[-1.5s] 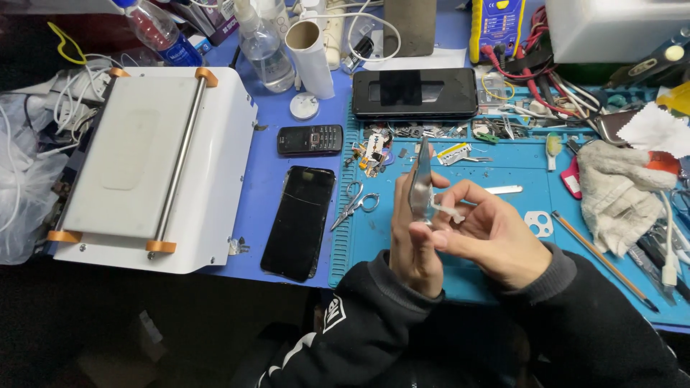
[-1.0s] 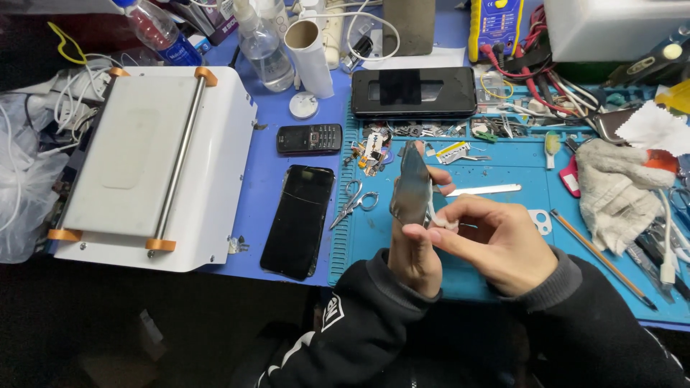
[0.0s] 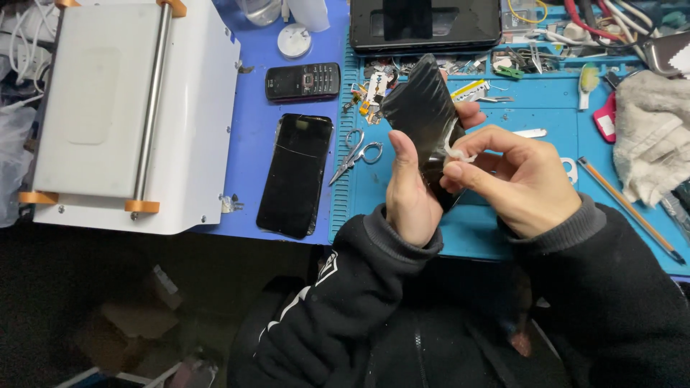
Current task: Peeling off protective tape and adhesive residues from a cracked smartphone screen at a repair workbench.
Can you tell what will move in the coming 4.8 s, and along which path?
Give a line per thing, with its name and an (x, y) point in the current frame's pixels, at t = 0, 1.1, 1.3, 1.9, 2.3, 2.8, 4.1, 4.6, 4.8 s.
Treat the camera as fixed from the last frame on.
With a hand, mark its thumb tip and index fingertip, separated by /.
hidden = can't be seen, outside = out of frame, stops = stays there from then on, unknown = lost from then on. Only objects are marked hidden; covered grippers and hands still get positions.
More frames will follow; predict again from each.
cracked black smartphone screen panel: (427, 125) (427, 115) (428, 117) (435, 121) (426, 123) (427, 127) (430, 115) (454, 143) (447, 142)
crumpled clear protective tape: (455, 152) (449, 161) (446, 167) (451, 182) (449, 170) (437, 159) (447, 156) (448, 166) (446, 165)
left hand: (385, 133)/(459, 101) (402, 139)/(468, 109) (410, 151)/(451, 107) (415, 165)/(465, 110) (410, 153)/(463, 108) (380, 127)/(462, 105) (421, 169)/(453, 107) (458, 196)/(440, 85) (460, 200)/(441, 88)
right hand: (456, 172)/(454, 161) (453, 179)/(447, 160) (462, 179)/(452, 168) (452, 207)/(451, 183) (447, 194)/(455, 180) (448, 181)/(453, 170) (457, 172)/(473, 121) (455, 172)/(453, 167) (455, 175)/(451, 172)

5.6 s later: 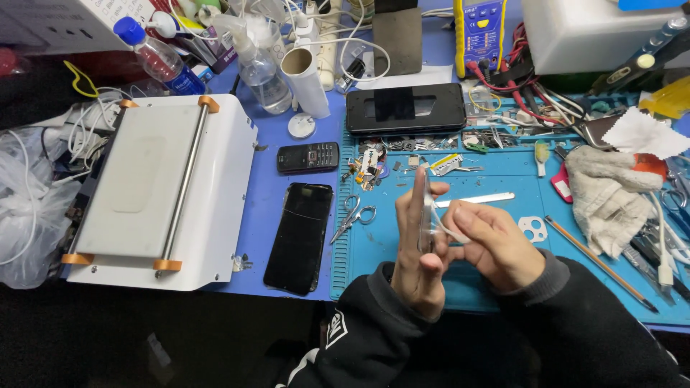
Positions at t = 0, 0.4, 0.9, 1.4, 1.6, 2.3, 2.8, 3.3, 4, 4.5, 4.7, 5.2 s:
cracked black smartphone screen panel: (425, 213) (431, 215) (415, 212) (407, 210) (401, 210) (421, 213) (409, 225) (399, 227) (415, 233) (410, 235) (409, 236) (416, 230)
crumpled clear protective tape: (444, 224) (440, 217) (437, 219) (433, 217) (430, 217) (434, 218) (430, 216) (427, 225) (428, 230) (431, 234) (434, 234) (435, 225)
left hand: (426, 259)/(413, 171) (435, 264)/(423, 176) (417, 256)/(425, 180) (388, 244)/(420, 187) (378, 239)/(425, 195) (420, 259)/(411, 183) (392, 265)/(417, 186) (381, 271)/(427, 201) (412, 282)/(413, 189) (407, 284)/(415, 190) (407, 284)/(419, 192) (412, 278)/(419, 186)
right hand: (456, 220)/(451, 232) (448, 219)/(469, 228) (449, 226)/(456, 203) (445, 227)/(450, 216) (445, 227)/(445, 216) (447, 221)/(438, 214) (428, 220)/(419, 207) (434, 222)/(441, 220) (438, 220)/(432, 208) (441, 213)/(431, 210) (442, 213)/(445, 215) (449, 212)/(438, 209)

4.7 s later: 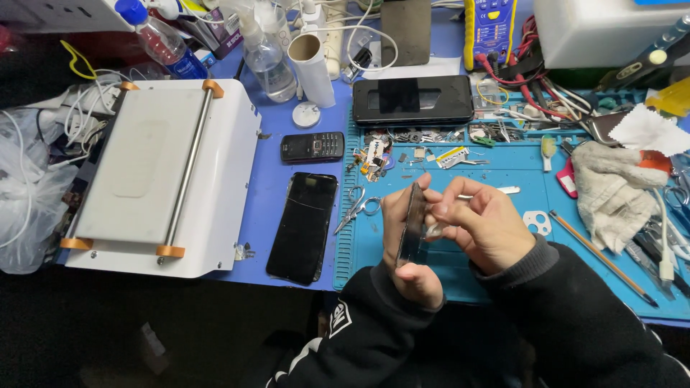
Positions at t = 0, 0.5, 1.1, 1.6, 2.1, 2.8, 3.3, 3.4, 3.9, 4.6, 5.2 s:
crumpled clear protective tape: (433, 224) (434, 216) (435, 207) (429, 226) (429, 225) (428, 200) (423, 206) (425, 208) (430, 224) (433, 213) (436, 203)
left hand: (410, 273)/(421, 181) (416, 266)/(422, 175) (399, 256)/(418, 168) (339, 228)/(400, 181) (329, 216)/(405, 180) (390, 205)/(399, 174) (384, 214)/(400, 186) (385, 216)/(400, 188) (382, 213)/(398, 189) (404, 232)/(412, 199) (384, 203)/(402, 180)
right hand: (442, 203)/(445, 205) (449, 202)/(438, 200) (436, 201)/(439, 201) (429, 211)/(433, 209) (434, 210)/(441, 208) (424, 209)/(435, 192) (424, 214)/(434, 211) (425, 216)/(433, 212) (431, 214)/(442, 213) (426, 219)/(433, 203) (434, 209)/(444, 209)

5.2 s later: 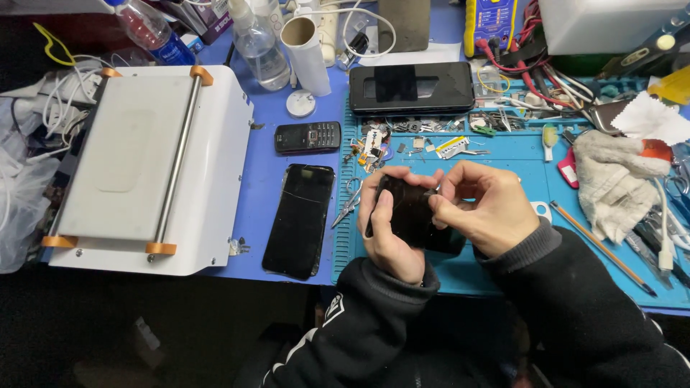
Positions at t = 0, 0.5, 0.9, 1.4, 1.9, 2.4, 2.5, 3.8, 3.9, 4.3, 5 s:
crumpled clear protective tape: (434, 194) (430, 196) (432, 196) (434, 198) (435, 209) (434, 198) (433, 197) (437, 199) (438, 199) (437, 198) (450, 203)
left hand: (381, 195)/(400, 170) (387, 193)/(403, 171) (392, 203)/(405, 177) (394, 205)/(405, 178) (388, 202)/(400, 176) (389, 200)/(401, 176) (387, 201)/(399, 175) (393, 200)/(404, 171) (393, 199)/(403, 170) (394, 199)/(404, 170) (389, 185)/(407, 163)
right hand: (432, 200)/(443, 200) (432, 207)/(444, 198) (428, 209)/(442, 200) (432, 206)/(440, 203) (435, 206)/(448, 205) (427, 217)/(437, 198) (426, 218)/(437, 200) (433, 217)/(449, 187) (434, 216)/(444, 204) (435, 218)/(446, 209) (444, 215)/(452, 215)

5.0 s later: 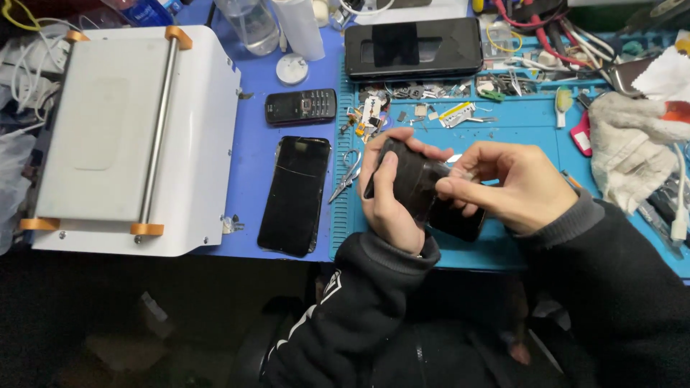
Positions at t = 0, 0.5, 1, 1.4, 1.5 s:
crumpled clear protective tape: (455, 174) (461, 174) (453, 174) (471, 175) (473, 175)
left hand: (389, 156)/(409, 130) (371, 145)/(411, 132) (371, 143)/(407, 130) (385, 150)/(418, 133) (388, 151)/(421, 135)
right hand: (448, 187)/(456, 187) (445, 191)/(454, 176) (454, 188)/(456, 171) (441, 202)/(467, 183) (443, 194)/(471, 181)

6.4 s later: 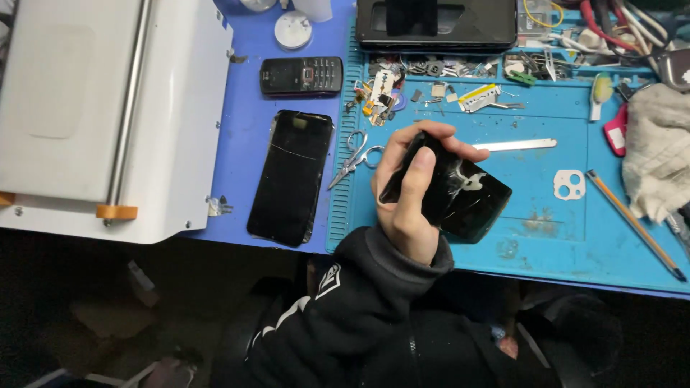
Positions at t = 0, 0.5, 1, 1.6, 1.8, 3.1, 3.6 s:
cracked black smartphone screen panel: (445, 189) (452, 187) (453, 188) (446, 181) (442, 189) (466, 193) (468, 184)
crumpled clear protective tape: (465, 180) (472, 182) (472, 181) (470, 173) (471, 177) (474, 162) (481, 156)
left hand: (423, 154)/(446, 139) (425, 157)/(446, 140) (420, 157)/(453, 137) (408, 165)/(451, 128) (404, 152)/(446, 125) (403, 134)/(456, 126) (425, 140)/(458, 122)

